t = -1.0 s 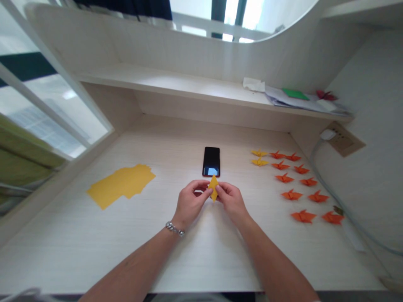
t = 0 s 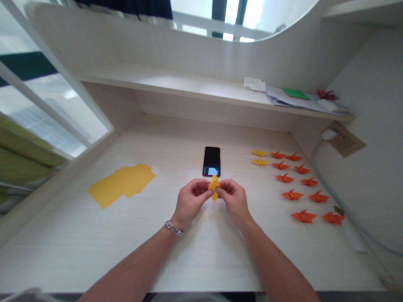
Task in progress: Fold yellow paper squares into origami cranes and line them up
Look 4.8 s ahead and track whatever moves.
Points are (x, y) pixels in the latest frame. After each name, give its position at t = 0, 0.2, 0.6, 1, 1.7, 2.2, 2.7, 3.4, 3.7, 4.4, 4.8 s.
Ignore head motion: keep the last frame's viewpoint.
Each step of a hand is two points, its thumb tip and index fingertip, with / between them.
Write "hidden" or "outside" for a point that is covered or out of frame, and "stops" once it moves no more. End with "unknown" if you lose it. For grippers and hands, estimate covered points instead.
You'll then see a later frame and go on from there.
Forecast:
yellow partly folded origami crane: (215, 188) (214, 188) (215, 192) (213, 193) (215, 199) (211, 195) (209, 189) (212, 189) (214, 188) (212, 184) (210, 182)
right hand: (216, 190)/(218, 186) (216, 193)/(216, 188) (216, 192)/(218, 190) (214, 192)/(220, 188) (215, 189)/(216, 189) (214, 190)/(215, 193) (210, 193)/(212, 199) (217, 186)/(218, 186) (218, 188)/(217, 186) (213, 192)/(211, 187) (213, 192)/(211, 187)

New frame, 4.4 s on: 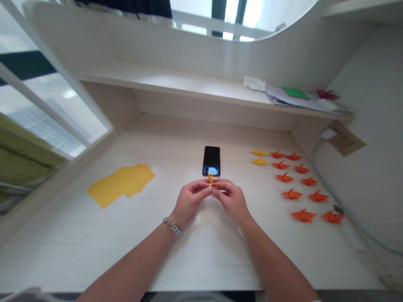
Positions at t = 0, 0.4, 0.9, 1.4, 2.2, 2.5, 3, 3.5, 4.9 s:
yellow partly folded origami crane: (212, 184) (210, 181) (212, 183) (212, 185) (213, 188) (211, 188) (212, 190) (213, 195) (213, 201)

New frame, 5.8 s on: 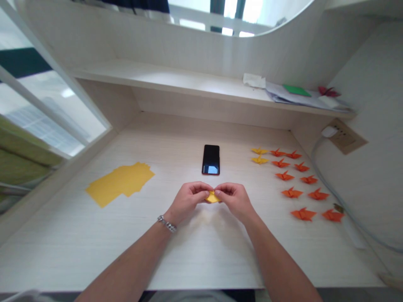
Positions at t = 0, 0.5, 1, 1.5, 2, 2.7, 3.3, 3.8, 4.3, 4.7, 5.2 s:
yellow partly folded origami crane: (212, 198) (211, 199) (212, 197) (212, 199) (213, 197) (213, 194) (213, 186) (212, 187) (212, 189) (212, 190) (212, 196)
left hand: (212, 193)/(214, 191) (214, 193)/(212, 189) (212, 192)/(210, 185) (212, 193)/(210, 187) (212, 193)/(209, 187) (211, 189)/(207, 181) (212, 189)/(209, 184) (212, 189)/(210, 183) (211, 190)/(211, 184) (211, 190)/(212, 186) (213, 194)/(213, 192)
right hand: (215, 194)/(214, 193) (214, 194)/(213, 194) (215, 193)/(220, 188) (214, 196)/(219, 190) (216, 192)/(220, 188) (218, 188)/(218, 184) (217, 187)/(222, 178) (216, 189)/(215, 182) (216, 188)/(213, 183) (216, 189)/(213, 185) (214, 195)/(212, 192)

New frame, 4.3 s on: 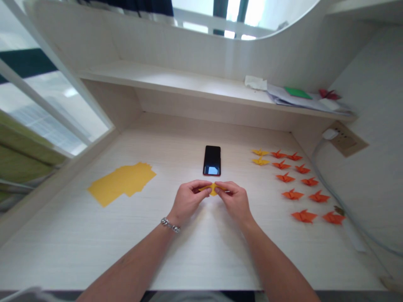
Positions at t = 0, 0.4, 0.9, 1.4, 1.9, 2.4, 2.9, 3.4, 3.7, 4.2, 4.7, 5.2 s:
yellow partly folded origami crane: (213, 190) (213, 190) (213, 197) (213, 201) (215, 200) (213, 199) (211, 198) (214, 198) (215, 200) (214, 193) (213, 183) (213, 194)
left hand: (213, 191)/(212, 185) (212, 191)/(213, 187) (214, 195)/(214, 193) (212, 196)/(214, 195) (214, 197)/(215, 195) (214, 194)/(215, 191) (213, 194)/(209, 188) (213, 193)/(212, 187) (213, 194)/(209, 187) (210, 190)/(208, 185) (211, 189)/(214, 183) (214, 192)/(214, 189)
right hand: (217, 189)/(215, 184) (217, 190)/(214, 186) (215, 195)/(213, 193) (215, 197)/(215, 193) (215, 195)/(214, 193) (216, 195)/(213, 194) (213, 194)/(215, 189) (215, 194)/(216, 198) (217, 195)/(216, 200) (221, 187)/(218, 190) (215, 187)/(212, 183) (215, 191)/(214, 191)

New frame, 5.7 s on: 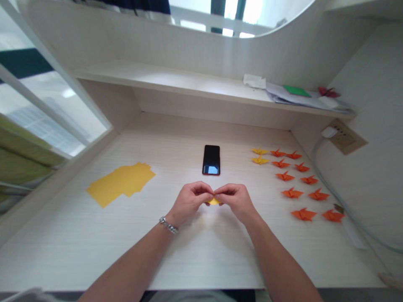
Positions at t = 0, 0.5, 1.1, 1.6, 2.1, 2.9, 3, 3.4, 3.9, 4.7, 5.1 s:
yellow partly folded origami crane: (214, 200) (214, 199) (214, 198) (214, 198) (213, 197) (214, 198) (214, 197) (214, 197) (214, 201) (211, 185) (214, 196)
left hand: (213, 196)/(214, 195) (214, 196)/(214, 194) (213, 196)/(213, 193) (215, 195)/(213, 192) (213, 194)/(212, 191) (212, 194)/(212, 192) (212, 194)/(212, 192) (212, 192)/(212, 188) (213, 194)/(209, 188) (213, 187)/(211, 187) (215, 192)/(216, 192)
right hand: (215, 196)/(214, 193) (216, 195)/(215, 194) (216, 194)/(214, 194) (217, 194)/(214, 195) (216, 195)/(214, 193) (216, 193)/(215, 193) (215, 194)/(215, 193) (217, 193)/(216, 192) (216, 194)/(218, 187) (215, 190)/(218, 181) (216, 193)/(217, 191)

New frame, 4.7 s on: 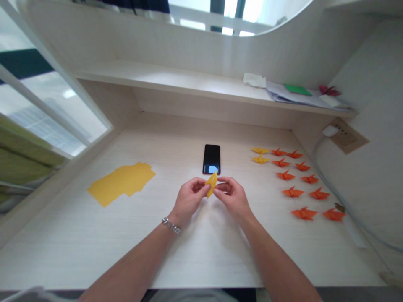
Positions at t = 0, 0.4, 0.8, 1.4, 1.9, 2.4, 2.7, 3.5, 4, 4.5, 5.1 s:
yellow partly folded origami crane: (212, 185) (214, 196) (215, 196) (214, 197) (215, 196) (214, 199) (214, 199) (213, 182) stops
left hand: (213, 187)/(212, 187) (215, 191)/(216, 192) (215, 195)/(216, 192) (214, 196)/(215, 194) (214, 194)/(213, 189) (212, 194)/(210, 190) (213, 195)/(214, 187) (214, 188)/(213, 188) stops
right hand: (215, 190)/(218, 180) (216, 192)/(217, 190) (216, 194)/(215, 191) (216, 196)/(215, 193) (217, 194)/(216, 193) (217, 195)/(217, 192) (216, 196)/(215, 192) (220, 186)/(217, 183) (219, 186)/(218, 184) stops

